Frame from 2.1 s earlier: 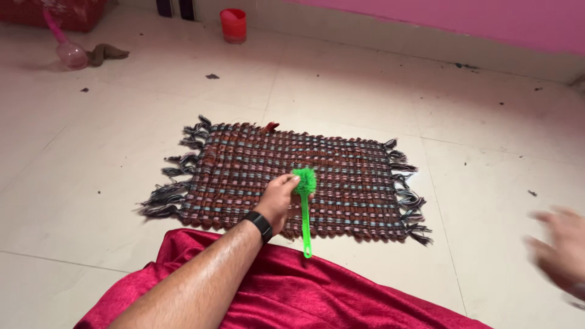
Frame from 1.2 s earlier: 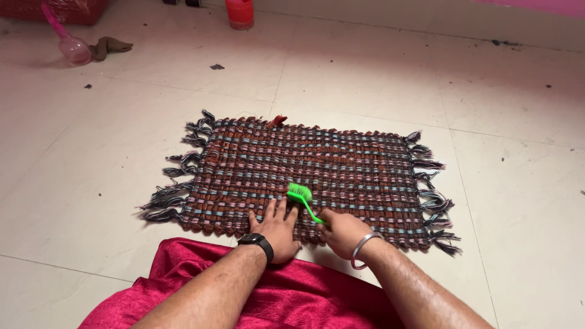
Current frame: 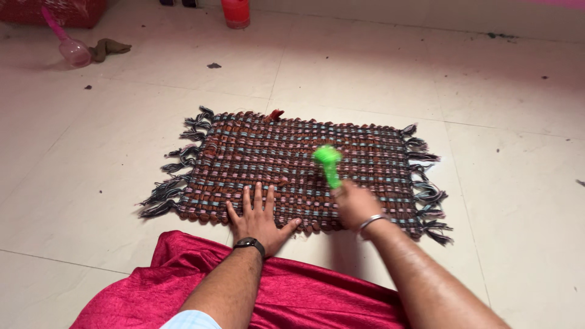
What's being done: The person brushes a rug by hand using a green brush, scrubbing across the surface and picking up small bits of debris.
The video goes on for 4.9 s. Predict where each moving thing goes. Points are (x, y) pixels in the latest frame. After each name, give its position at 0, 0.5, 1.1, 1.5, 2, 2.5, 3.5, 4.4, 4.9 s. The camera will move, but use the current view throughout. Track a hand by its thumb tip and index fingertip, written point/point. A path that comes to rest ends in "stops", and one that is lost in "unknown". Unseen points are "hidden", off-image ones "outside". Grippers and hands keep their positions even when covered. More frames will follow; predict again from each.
green scrub brush: (332, 173) (404, 170) (318, 194) (341, 161) (388, 162) (332, 175) (384, 161) (332, 153) (390, 159)
right hand: (339, 193)/(340, 194) (386, 187)/(388, 197) (338, 209)/(344, 219) (345, 183)/(347, 188) (391, 173)/(391, 179) (344, 191)/(348, 199) (384, 169)/(384, 178) (344, 173)/(343, 179) (397, 173)/(397, 180)

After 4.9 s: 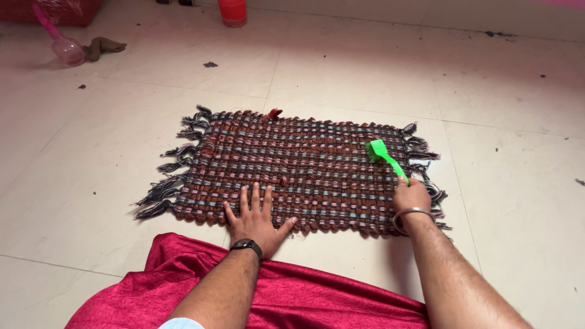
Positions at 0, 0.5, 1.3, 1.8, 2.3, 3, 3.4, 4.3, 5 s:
green scrub brush: (390, 161) (307, 181) (322, 172) (331, 160) (389, 159) (363, 156) (348, 146) (304, 181) (330, 160)
right hand: (397, 175)/(398, 182) (329, 196)/(329, 203) (346, 187)/(347, 191) (341, 179)/(341, 188) (398, 174)/(399, 180) (376, 175)/(377, 179) (356, 172)/(352, 181) (333, 191)/(333, 196) (357, 172)/(357, 182)

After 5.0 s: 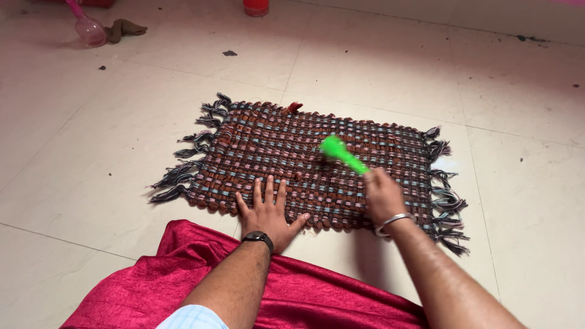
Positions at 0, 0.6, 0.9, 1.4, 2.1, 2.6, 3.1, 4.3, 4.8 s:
green scrub brush: (348, 159) (459, 160) (336, 164) (451, 144) (405, 138) (413, 152) (309, 174) (399, 141) (416, 152)
right hand: (375, 173)/(374, 183) (450, 172)/(445, 179) (363, 174)/(364, 180) (444, 167)/(438, 169) (407, 160)/(405, 168) (417, 168)/(417, 175) (335, 182)/(335, 185) (396, 159)/(395, 168) (413, 170)/(410, 177)

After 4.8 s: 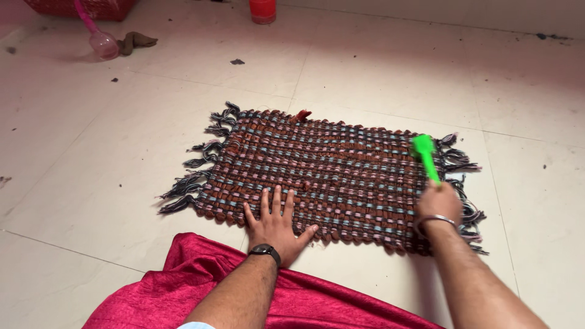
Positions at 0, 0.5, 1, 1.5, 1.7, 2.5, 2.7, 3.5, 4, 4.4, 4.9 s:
green scrub brush: (428, 162) (315, 184) (399, 145) (400, 159) (427, 154) (396, 151) (296, 196) (299, 193) (404, 151) (347, 167) (320, 168)
right hand: (424, 180)/(422, 188) (339, 199)/(344, 206) (398, 171)/(396, 181) (410, 177)/(412, 188) (416, 173)/(416, 184) (393, 174)/(395, 185) (327, 206)/(335, 209) (328, 203)/(335, 209) (399, 171)/(400, 184) (369, 190)/(370, 196) (343, 192)/(345, 197)

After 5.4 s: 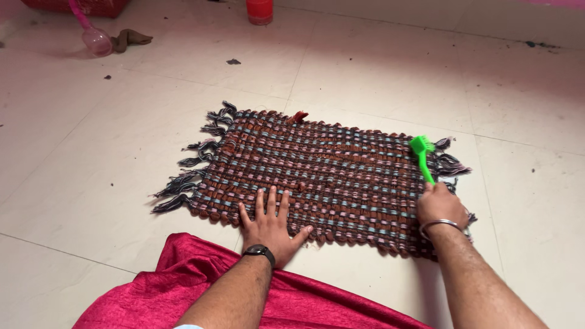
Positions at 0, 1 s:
green scrub brush: (423, 163) (320, 167)
right hand: (426, 183)/(427, 191) (343, 195)/(345, 198)

